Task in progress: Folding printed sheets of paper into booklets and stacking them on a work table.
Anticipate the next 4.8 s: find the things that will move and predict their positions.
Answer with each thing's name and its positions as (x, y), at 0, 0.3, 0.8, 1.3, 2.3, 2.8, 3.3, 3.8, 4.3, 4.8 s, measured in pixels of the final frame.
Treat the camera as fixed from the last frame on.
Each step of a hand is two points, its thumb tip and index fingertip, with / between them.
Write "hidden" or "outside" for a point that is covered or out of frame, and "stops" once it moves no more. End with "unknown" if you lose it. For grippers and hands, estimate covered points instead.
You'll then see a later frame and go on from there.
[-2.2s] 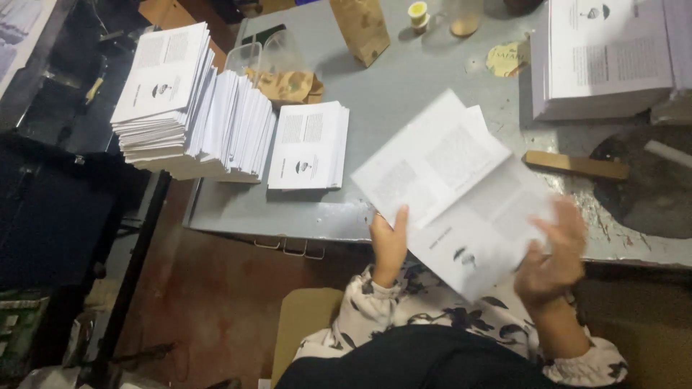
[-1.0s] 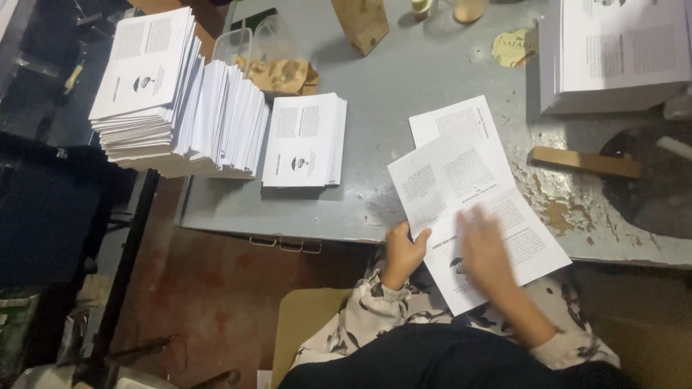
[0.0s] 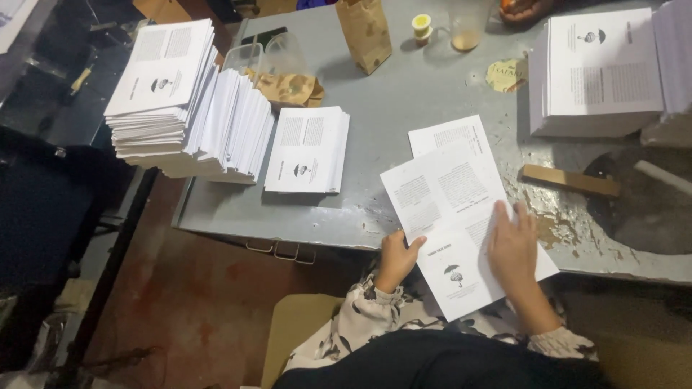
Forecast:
printed sheet with umbrella picture: (465, 225) (455, 215) (304, 183) (405, 181) (454, 213) (453, 216) (452, 215) (387, 150) (451, 209) (440, 209)
folded printed sheet: (452, 137) (452, 137) (456, 163) (481, 130) stops
left hand: (424, 232)/(413, 239) (413, 226)/(407, 238) (291, 224)/(289, 227) (365, 219)/(360, 221) (413, 223)/(401, 223) (410, 234)/(401, 224) (411, 220)/(413, 213) (396, 235)/(398, 211) (457, 246)/(452, 224) (459, 240)/(456, 214)
right hand: (497, 227)/(496, 204) (502, 220)/(513, 199) (425, 228)/(428, 206) (475, 194)/(474, 174) (480, 210)/(477, 198) (482, 210)/(482, 197) (483, 213)/(483, 199) (511, 254)/(519, 204) (503, 239)/(513, 231) (465, 245)/(474, 234)

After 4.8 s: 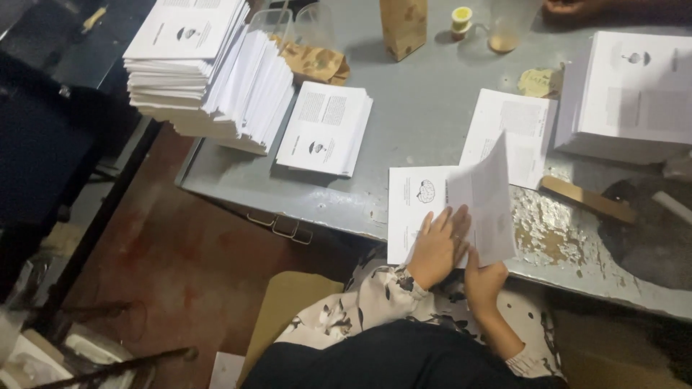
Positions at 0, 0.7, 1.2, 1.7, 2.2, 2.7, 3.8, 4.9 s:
printed sheet with umbrella picture: (452, 211) (429, 216) (429, 220) (425, 219) (418, 201) (424, 214) (420, 225) (417, 227)
left hand: (468, 244)/(469, 218) (390, 228)/(389, 224) (398, 219)/(392, 203) (395, 212)/(397, 210) (388, 211)/(387, 206) (390, 223)/(388, 222) (392, 230)/(390, 226) (390, 232)/(387, 231)
right hand: (471, 250)/(481, 240) (458, 245)/(453, 228) (459, 246)/(455, 229) (460, 250)/(448, 228) (460, 258)/(471, 215) (461, 238)/(475, 227) (475, 253)/(482, 239) (480, 256)/(484, 247)

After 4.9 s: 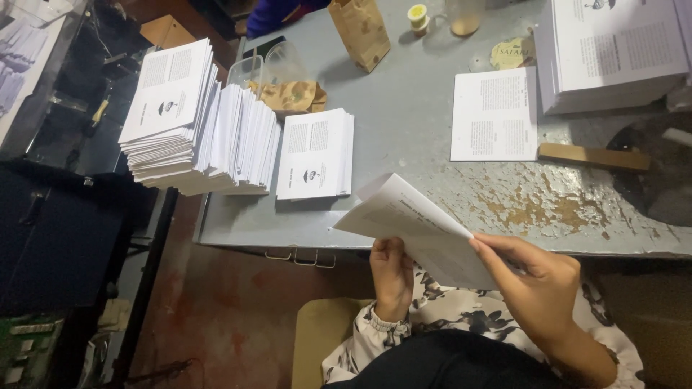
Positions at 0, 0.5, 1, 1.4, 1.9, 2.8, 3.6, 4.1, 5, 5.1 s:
printed sheet with umbrella picture: (416, 229) (417, 229) (442, 212) (450, 199) (448, 195) (446, 192) (448, 192) (446, 193) (438, 201) (438, 199)
left hand: (396, 239)/(394, 238) (398, 240)/(393, 243) (404, 226)/(401, 228) (420, 204)/(420, 196) (417, 197)/(419, 189) (420, 193)/(407, 171) (451, 219)/(429, 192) (451, 226)/(456, 199) (466, 222)/(469, 195) (466, 222)/(467, 194)
right hand: (478, 246)/(479, 235) (476, 245)/(479, 233) (494, 211)/(493, 202) (490, 195)/(491, 194) (488, 193)/(489, 193) (485, 192)/(485, 192) (487, 190)/(487, 192) (487, 191)/(488, 191) (474, 198)/(484, 176) (474, 200)/(481, 184)

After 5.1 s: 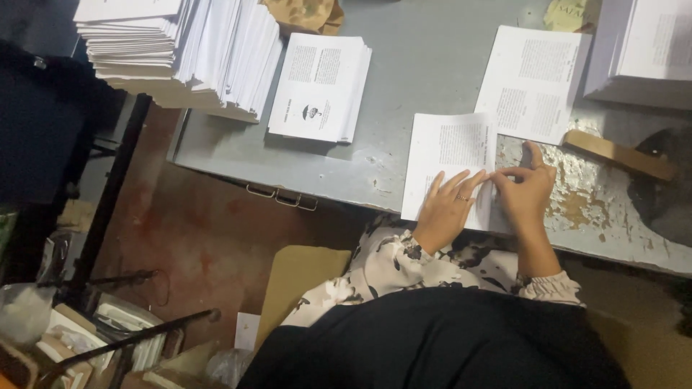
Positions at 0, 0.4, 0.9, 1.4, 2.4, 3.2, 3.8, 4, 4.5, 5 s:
printed sheet with umbrella picture: (450, 169) (449, 169) (450, 166) (453, 165) (450, 170) (451, 172) (451, 172) (452, 176) (459, 145) (451, 153)
wooden folding stick: (620, 156) (617, 154) (535, 181) (529, 178) (533, 199) (546, 139) (533, 227) (605, 201) (615, 199) (617, 197)
left hand: (474, 199)/(485, 171) (474, 199)/(485, 176) (481, 205)/(471, 165) (479, 203)/(459, 159) (485, 214)/(463, 162) (490, 216)/(463, 162) (493, 258)/(469, 167) (484, 251)/(481, 177) (426, 186)/(426, 171) (386, 167)/(400, 157)
right hand: (487, 177)/(500, 161) (572, 152)/(588, 128) (506, 191)/(506, 171) (501, 176)/(492, 181) (510, 191)/(492, 183) (513, 118)/(505, 119) (520, 213)/(508, 211) (566, 222)/(555, 210) (607, 214)/(605, 193) (609, 219)/(608, 196)

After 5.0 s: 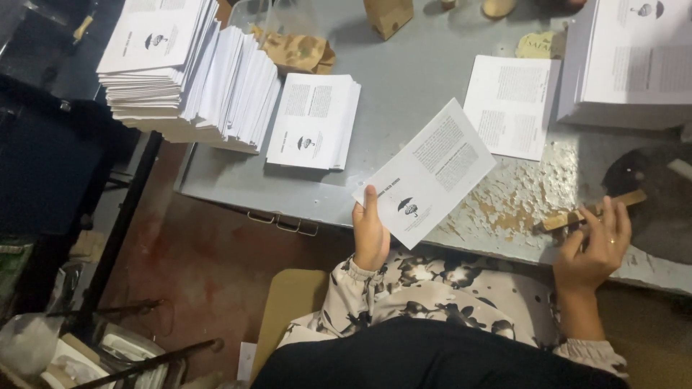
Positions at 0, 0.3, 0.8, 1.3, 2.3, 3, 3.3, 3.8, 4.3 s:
printed sheet with umbrella picture: (428, 173) (405, 148) (502, 95) (506, 101) (423, 200) (440, 187) (500, 100) (492, 92) (492, 92)
folded printed sheet: (509, 107) (509, 107) (509, 107) (509, 106) (425, 197) (441, 186) (500, 100) (492, 92) (492, 92)
left hand: (370, 188)/(384, 179) (369, 182)/(374, 173) (542, 158)/(533, 114) (547, 166)/(536, 126) (365, 193)/(362, 174) (363, 185)/(364, 167) (377, 186)/(383, 183) (372, 187)/(380, 185) (301, 156)/(258, 156)
right hand: (587, 232)/(583, 210) (587, 232)/(582, 212) (590, 234)/(582, 214) (592, 234)/(581, 214) (488, 217)/(519, 177) (494, 205)/(502, 186) (494, 137)/(507, 138) (506, 140)/(524, 135) (437, 217)/(445, 197)

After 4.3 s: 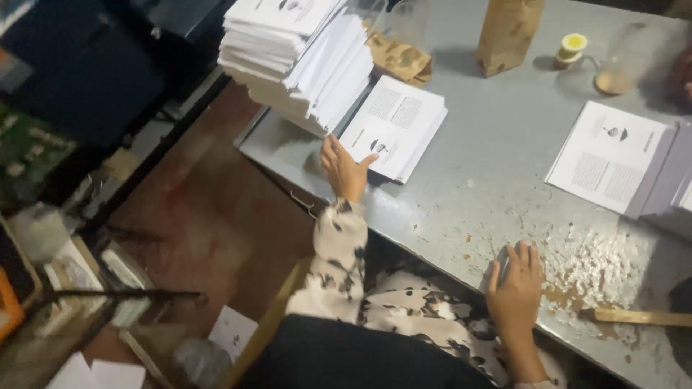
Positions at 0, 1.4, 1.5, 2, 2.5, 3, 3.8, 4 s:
folded printed booklet: (391, 125) (488, 288) (494, 283) (493, 284) (490, 284) (488, 252) stops
folded printed booklet: hidden (386, 143) (386, 143) (386, 143) (386, 143) (388, 125) (486, 237) (503, 286)
left hand: (377, 152)/(336, 136) (415, 237)/(424, 226) (417, 241)/(425, 227) (391, 239)/(412, 216) (402, 254)/(414, 215) (360, 152)/(342, 141) (409, 217)/(407, 199) (427, 247)/(429, 229)
right hand: (494, 263)/(508, 247) (540, 333)/(550, 320) (541, 350)/(542, 329) (536, 354)/(542, 339) (531, 365)/(552, 332) (500, 286)/(521, 261) (595, 302)/(593, 274) (610, 320)/(606, 285)

